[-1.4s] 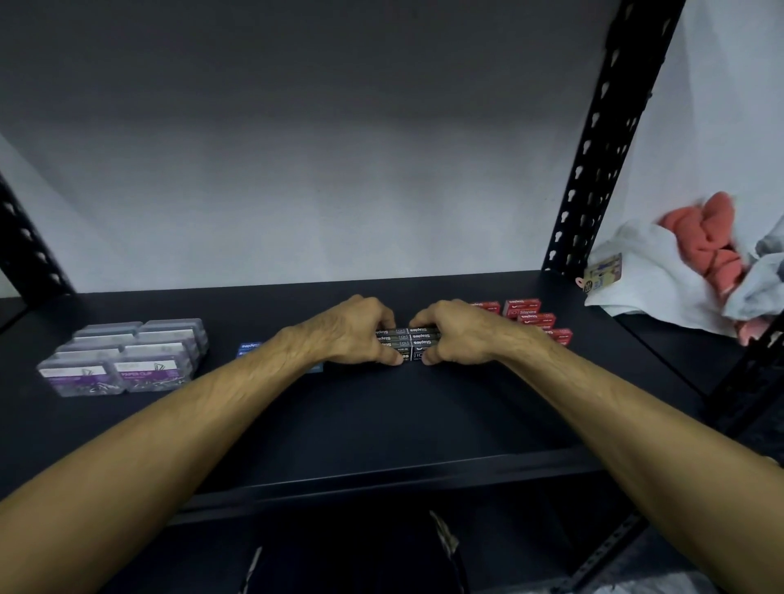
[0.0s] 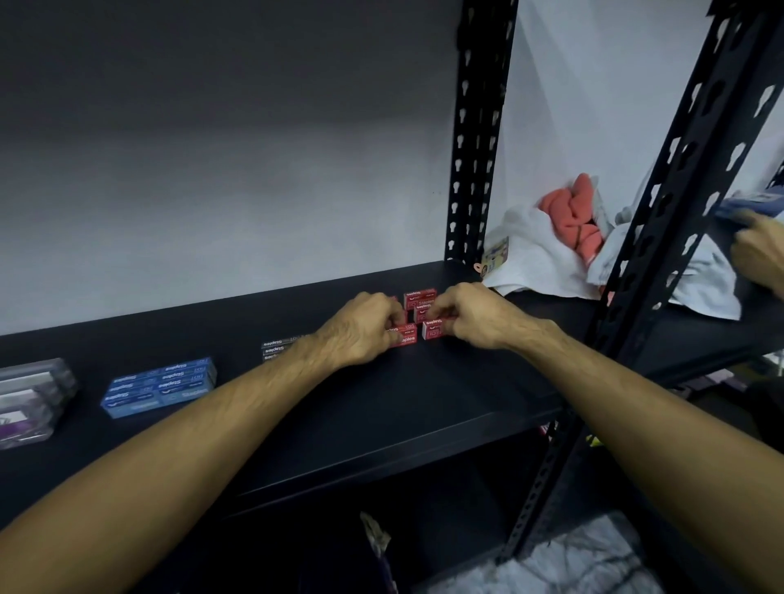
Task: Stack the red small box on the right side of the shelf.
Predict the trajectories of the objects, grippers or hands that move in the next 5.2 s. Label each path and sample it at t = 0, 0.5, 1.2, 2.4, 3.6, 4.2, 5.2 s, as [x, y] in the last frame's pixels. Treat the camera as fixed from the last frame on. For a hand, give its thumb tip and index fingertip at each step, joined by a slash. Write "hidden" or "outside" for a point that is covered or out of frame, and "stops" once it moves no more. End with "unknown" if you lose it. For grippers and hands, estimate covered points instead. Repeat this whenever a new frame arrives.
left hand: [403, 333]/[402, 328] [405, 333]/[402, 327] [399, 303]/[393, 303] [401, 315]/[402, 317] [400, 320]/[401, 324] [405, 338]/[406, 324] [385, 292]/[383, 291]
right hand: [442, 327]/[425, 317] [435, 327]/[419, 320] [444, 290]/[434, 287] [420, 306]/[410, 312] [425, 313]/[413, 317] [424, 337]/[411, 323] [425, 281]/[409, 277]

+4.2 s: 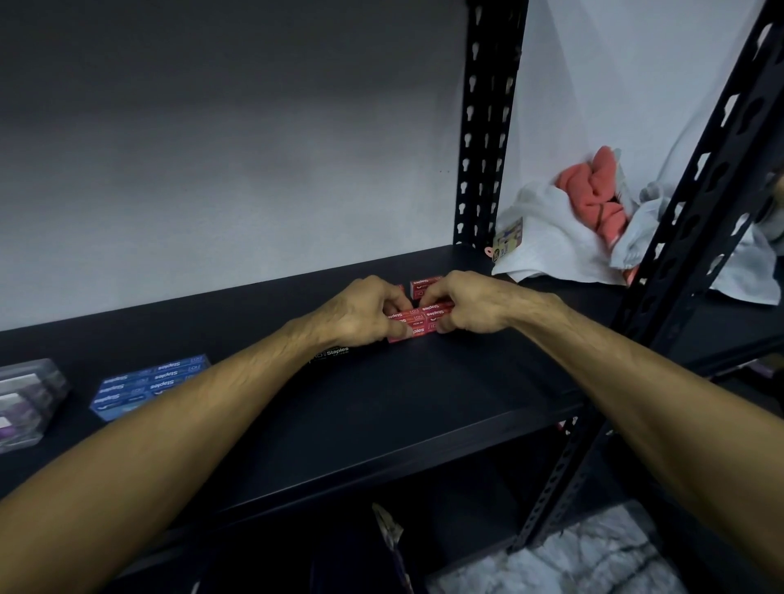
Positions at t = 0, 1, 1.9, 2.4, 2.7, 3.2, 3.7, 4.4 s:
small red staple box: hidden [387, 297] [393, 299] [401, 306] [401, 309] [406, 308] [405, 309] [393, 312]
small red staple box: [423, 288] [424, 287] [419, 291] [427, 300] stops
left hand: [412, 331]/[413, 315] [390, 281]/[388, 279] [398, 290]/[397, 291] [395, 302]/[404, 306] [386, 302]/[404, 311] [417, 321]/[409, 304] [417, 334]/[409, 313] [397, 275]/[383, 244]
right hand: [433, 328]/[418, 313] [432, 268]/[416, 264] [422, 278]/[404, 283] [434, 290]/[410, 299] [435, 294]/[410, 305] [434, 325]/[416, 299] [438, 330]/[419, 307] [437, 309]/[432, 262]

